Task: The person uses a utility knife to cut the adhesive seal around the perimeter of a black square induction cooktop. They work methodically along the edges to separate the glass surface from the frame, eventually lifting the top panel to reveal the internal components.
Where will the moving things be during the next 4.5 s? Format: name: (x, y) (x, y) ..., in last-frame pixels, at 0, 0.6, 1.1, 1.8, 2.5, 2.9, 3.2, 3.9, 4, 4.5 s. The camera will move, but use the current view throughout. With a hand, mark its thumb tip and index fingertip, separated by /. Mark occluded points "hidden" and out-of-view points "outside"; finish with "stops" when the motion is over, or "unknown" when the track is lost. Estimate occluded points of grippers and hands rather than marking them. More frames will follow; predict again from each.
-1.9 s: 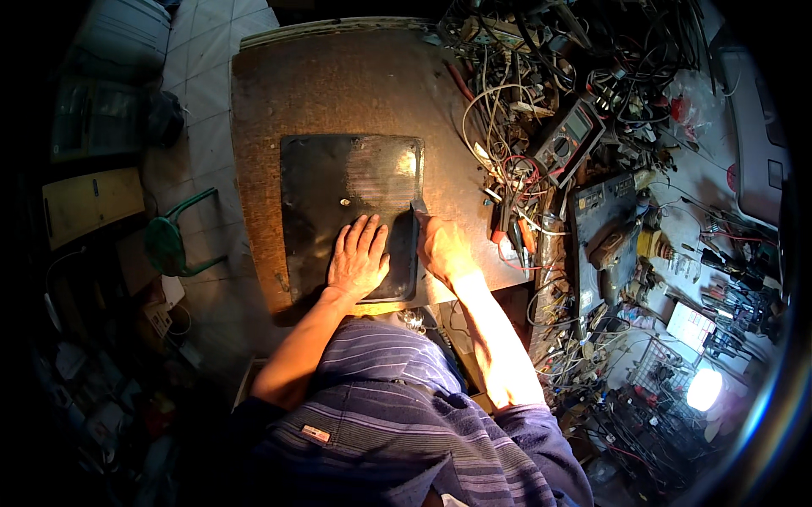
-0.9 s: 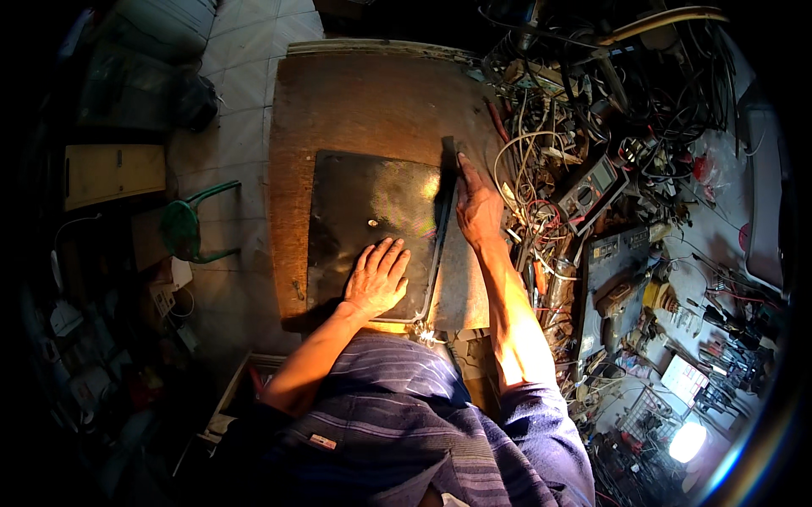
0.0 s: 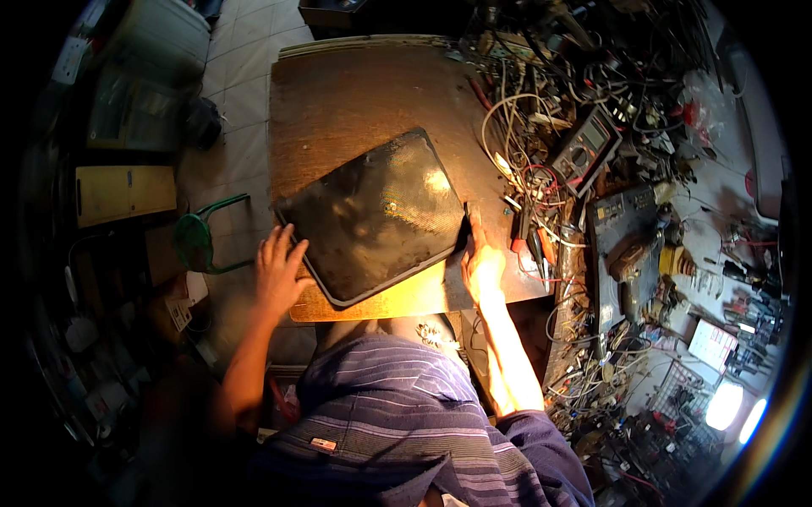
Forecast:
wooden-handled scraper knife: (473, 222) (454, 293) (465, 261) (470, 225) (459, 259) (467, 200) (465, 183) (446, 176) (472, 208) (497, 218)
left hand: (310, 280)/(305, 242) (421, 264)/(428, 239) (423, 265)/(431, 240) (428, 268)/(432, 243) (426, 269)/(432, 245) (428, 271)/(432, 248) (428, 269)/(432, 247) (430, 267)/(433, 244) (431, 267)/(435, 243) (304, 236)/(284, 224)
right hand: (473, 250)/(475, 218) (455, 313)/(460, 289) (467, 285)/(466, 258) (475, 246)/(468, 222) (466, 278)/(463, 248) (471, 221)/(465, 191) (471, 198)/(462, 175) (459, 199)/(453, 164) (474, 224)/(472, 188) (482, 242)/(489, 219)

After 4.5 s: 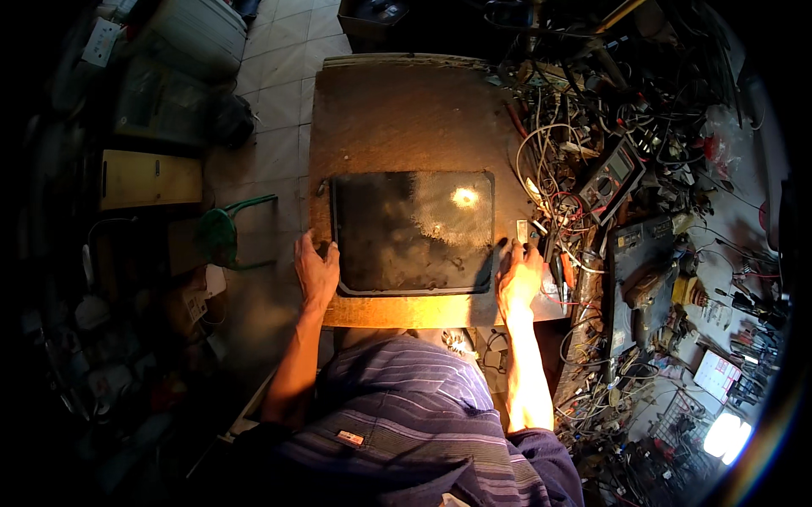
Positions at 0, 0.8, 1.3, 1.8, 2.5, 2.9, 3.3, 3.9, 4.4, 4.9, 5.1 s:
black square cooktop glass panel: (412, 232) (410, 236) (397, 249) (423, 249) (547, 309) (530, 291) (459, 260) (416, 238) (420, 229) stops
left hand: (337, 244)/(318, 230) (344, 227)/(323, 227) (349, 235)/(326, 254) (387, 232)/(354, 258) (521, 324)/(520, 301) (438, 302)/(430, 297) (388, 275)/(385, 269) (350, 228)/(353, 222) (354, 209)/(355, 199) stops
right hand: (508, 262)/(515, 241) (479, 251)/(498, 254) (463, 270)/(465, 270) (459, 262)/(474, 238) (552, 339)/(544, 314) (573, 329)/(566, 322) (491, 315)/(484, 300) (420, 310)/(410, 316) (417, 300)/(412, 317) (429, 309)/(424, 314) (462, 311)/(460, 311)

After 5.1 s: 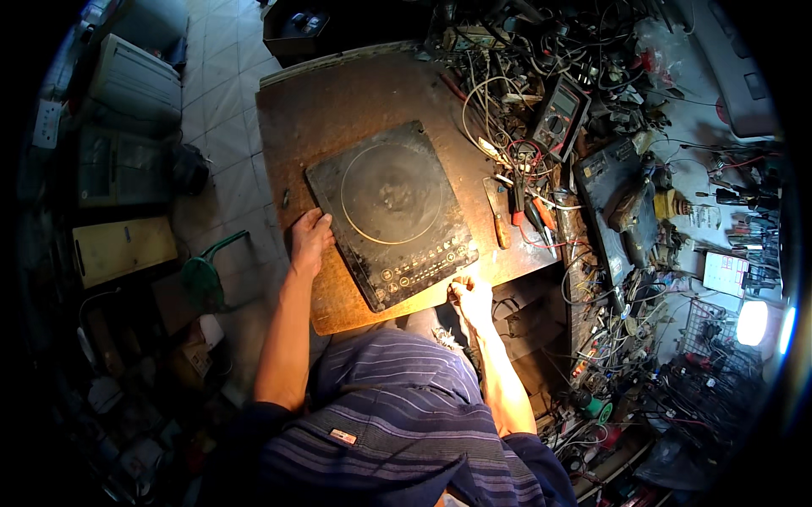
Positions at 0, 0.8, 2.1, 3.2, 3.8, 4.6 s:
black square cooktop glass panel: (391, 215) (386, 217) (394, 211) (505, 242) (534, 257) (520, 264)
left hand: (327, 217)/(319, 209) (331, 225)/(330, 217) (332, 230)/(328, 229) (418, 204)/(417, 217) (451, 226)/(453, 216) (404, 265)/(411, 251)
right hand: (454, 284)/(452, 285) (451, 281)/(452, 284) (477, 179)/(482, 173) (572, 195)/(559, 194) (599, 210)/(590, 210) (587, 217)/(584, 201)

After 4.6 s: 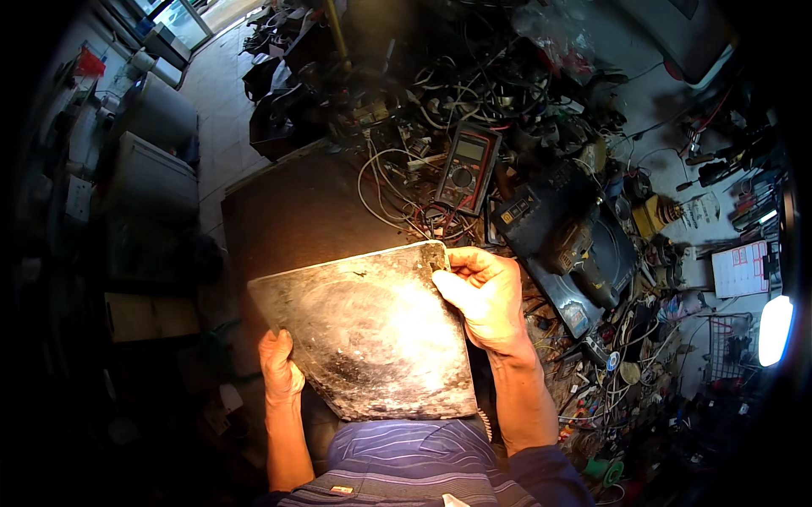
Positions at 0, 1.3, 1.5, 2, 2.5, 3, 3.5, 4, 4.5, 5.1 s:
black square cooktop glass panel: (376, 332) (326, 330) (323, 335) (318, 315) (314, 304) stops
wooden-handled scraper knife: (412, 282) (412, 282) (412, 282) (412, 282) (412, 282) (418, 287) (420, 306) (385, 371) (390, 368) (365, 338)
left hand: (283, 334)/(292, 323) (260, 336)/(266, 325) (266, 328)/(267, 324) (270, 300)/(269, 298) (270, 287)/(263, 301) (273, 291)/(255, 281) (311, 295)/(287, 251) (311, 292)/(301, 235) stops
right hand: (433, 273)/(429, 256) (388, 314)/(389, 301) (377, 332)/(376, 321) (368, 313)/(375, 309) (363, 301)/(372, 303) (427, 301)/(439, 294) (433, 324)/(445, 316) (399, 395)/(400, 365) (397, 392)/(396, 368) (371, 352)/(376, 344)

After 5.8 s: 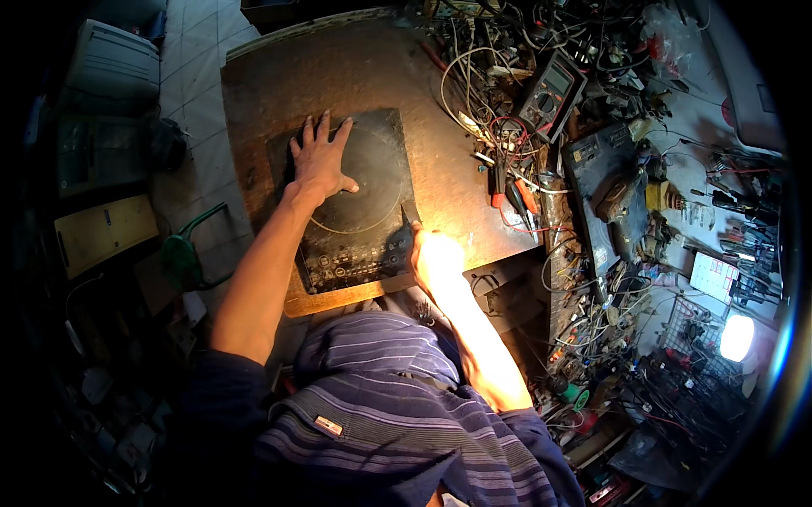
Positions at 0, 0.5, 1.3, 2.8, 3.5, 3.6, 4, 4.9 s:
wooden-handled scraper knife: (414, 221) (430, 255) (414, 189) (427, 203) (410, 159) (415, 171) (416, 170) (414, 157)
right hand: (418, 236)/(420, 231) (435, 276)/(434, 258) (418, 207)/(419, 207) (429, 218)/(433, 212) (419, 181)/(421, 179) (420, 186)/(421, 185) (425, 187)/(423, 186) (422, 178)/(423, 180)

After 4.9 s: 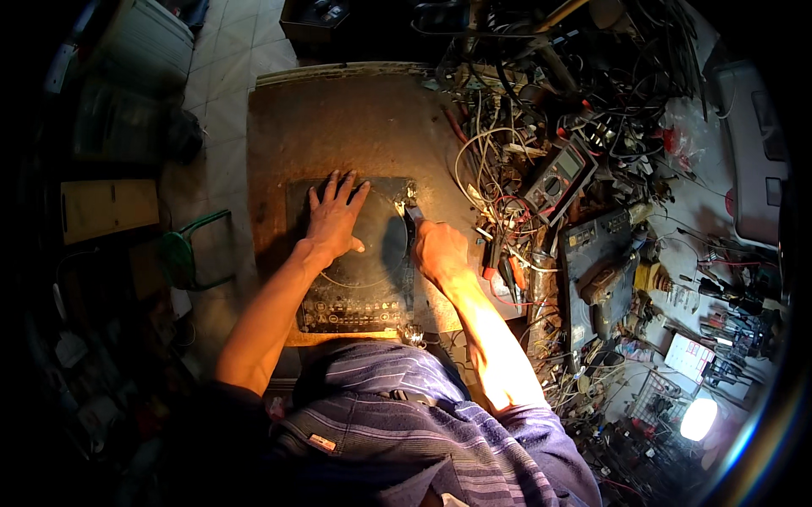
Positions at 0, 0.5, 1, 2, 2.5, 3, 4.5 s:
wooden-handled scraper knife: (419, 221) (418, 213) (419, 211) (431, 195) (415, 186) (420, 189) (402, 234)
right hand: (423, 244)/(423, 244) (423, 237)/(422, 234) (428, 237)/(426, 234) (446, 216)/(443, 215) (437, 202)/(441, 206) (427, 201)/(450, 212) (399, 242)/(384, 224)

